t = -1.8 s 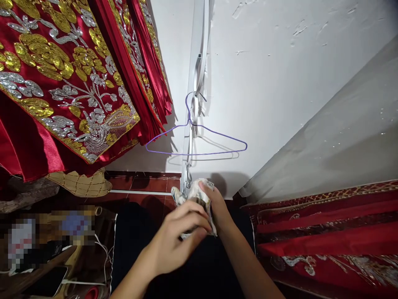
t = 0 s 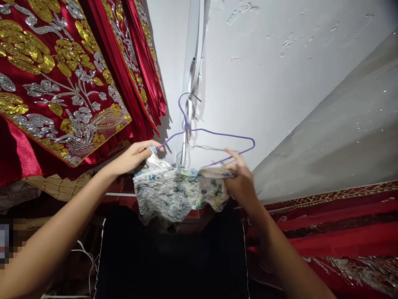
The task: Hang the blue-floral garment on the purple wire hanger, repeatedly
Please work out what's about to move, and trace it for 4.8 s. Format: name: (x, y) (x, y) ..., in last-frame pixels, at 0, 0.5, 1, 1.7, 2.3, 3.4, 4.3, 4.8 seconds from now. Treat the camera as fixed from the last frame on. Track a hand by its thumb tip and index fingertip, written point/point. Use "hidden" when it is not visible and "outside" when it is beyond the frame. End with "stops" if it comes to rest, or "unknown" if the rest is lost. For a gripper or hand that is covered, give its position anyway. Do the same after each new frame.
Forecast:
blue-floral white garment: (177, 189) (193, 181) (185, 181) (164, 218) (150, 209) (184, 182) (174, 178) (185, 173)
purple wire hanger: (196, 147) (196, 147) (196, 147) (155, 167) (139, 184) (190, 146) stops
left hand: (157, 150)/(161, 149) (152, 143)/(149, 149) (139, 141)/(139, 148) (162, 178)/(165, 172) (116, 183)/(128, 174) (171, 186)/(164, 186) (164, 207)/(162, 200) (164, 219)/(155, 211)
right hand: (223, 173)/(224, 155) (240, 155)/(241, 161) unknown

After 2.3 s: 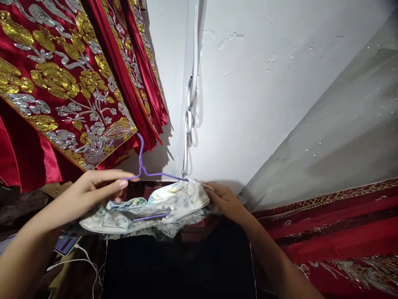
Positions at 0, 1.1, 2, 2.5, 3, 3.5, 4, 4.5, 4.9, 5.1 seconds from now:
blue-floral white garment: (155, 212) (186, 186) (177, 183) (186, 178) (187, 178) (188, 179) (183, 181) (188, 179) (196, 179) (195, 181)
purple wire hanger: (146, 187) (194, 144) stops
left hand: (125, 187)/(135, 180) (174, 191)/(167, 191) (168, 210)/(166, 205) (168, 222)/(160, 215) (169, 217)/(166, 214) (172, 206)/(173, 208) (168, 203)/(172, 212) (169, 191)/(173, 205) (177, 163)/(184, 181) (185, 158)/(189, 177)
right hand: (205, 189)/(200, 194) (242, 157)/(234, 160) unknown

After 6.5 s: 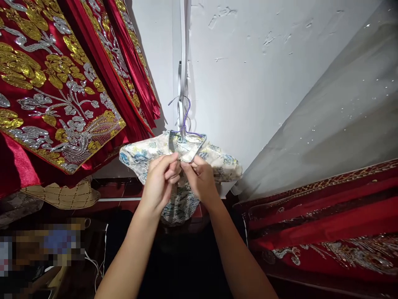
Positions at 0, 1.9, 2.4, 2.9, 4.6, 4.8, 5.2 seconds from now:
blue-floral white garment: (180, 173) (192, 215) (184, 210) (174, 193) hidden (176, 180) (192, 169)
purple wire hanger: (184, 136) (184, 136) (184, 136) (184, 136) (184, 136) (184, 136) (199, 123)
left hand: (182, 153)/(176, 170) (166, 197)/(172, 191) (163, 226)/(147, 233) (144, 199)/(143, 203) unknown
right hand: (185, 160)/(186, 169) (199, 192)/(186, 196) (202, 178)/(192, 172) (204, 162)/(210, 168) unknown

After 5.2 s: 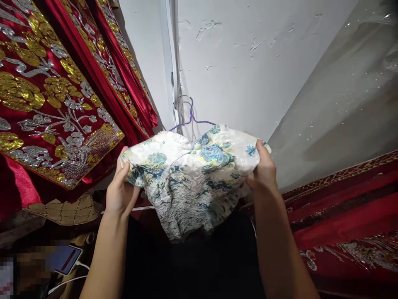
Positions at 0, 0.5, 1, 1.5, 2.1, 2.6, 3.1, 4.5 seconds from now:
blue-floral white garment: (192, 176) (181, 216) (191, 203) (190, 230) (174, 214) (179, 182) (184, 189) (176, 184)
purple wire hanger: (193, 131) (179, 172) (172, 161) (181, 175) (162, 186) (164, 141) (176, 146) (175, 152)
left hand: (129, 161)/(129, 148) (159, 177)/(171, 175) (182, 185)/(185, 177) (179, 182)/(187, 192) (136, 187)/(145, 177) (142, 132)/(146, 126) (158, 160)/(151, 150) (185, 217)/(188, 215)
right hand: (261, 140)/(245, 133) (175, 261)/(170, 249) (225, 198)/(231, 215) unknown

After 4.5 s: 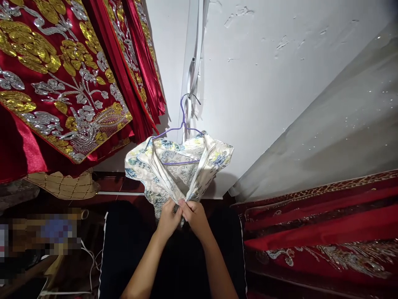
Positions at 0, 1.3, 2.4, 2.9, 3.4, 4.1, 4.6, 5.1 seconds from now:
blue-floral white garment: (177, 174) (180, 174) (175, 173) (181, 170) (180, 168) (196, 206) (193, 216) (180, 192)
left hand: (182, 206)/(185, 204) (182, 206)/(183, 212) (171, 185)/(173, 183) (187, 147)/(186, 154) unknown
right hand: (179, 202)/(183, 217) (186, 200)/(187, 211) (195, 147)/(190, 157) (190, 155)/(186, 167) (172, 197)/(173, 210) (216, 184)/(191, 197) (202, 196)/(200, 196) (191, 161)/(189, 166)

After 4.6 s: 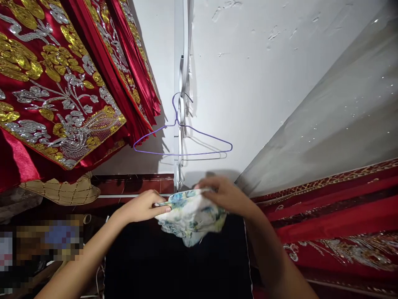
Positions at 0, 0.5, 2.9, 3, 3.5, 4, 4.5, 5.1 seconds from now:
blue-floral white garment: (192, 216) (179, 191) (177, 214) (146, 229) (130, 246) (183, 174) (167, 184) (172, 176)
purple wire hanger: (180, 140) (180, 140) (139, 163) (119, 176) (117, 195) (201, 131) (179, 143) (179, 143)
left hand: (172, 208)/(159, 216) (158, 194)/(161, 187) (146, 130)/(148, 133) (132, 133)/(148, 141) (160, 164)/(162, 157) (143, 187)/(151, 185) (154, 210)/(152, 201) (154, 207)/(145, 201)
right hand: (199, 196)/(197, 195) (188, 160)/(186, 165) (201, 196)/(188, 190) (180, 193)/(177, 168) (188, 194)/(178, 164) (221, 162)/(236, 137) (195, 187)/(195, 191) (188, 196)/(191, 213)

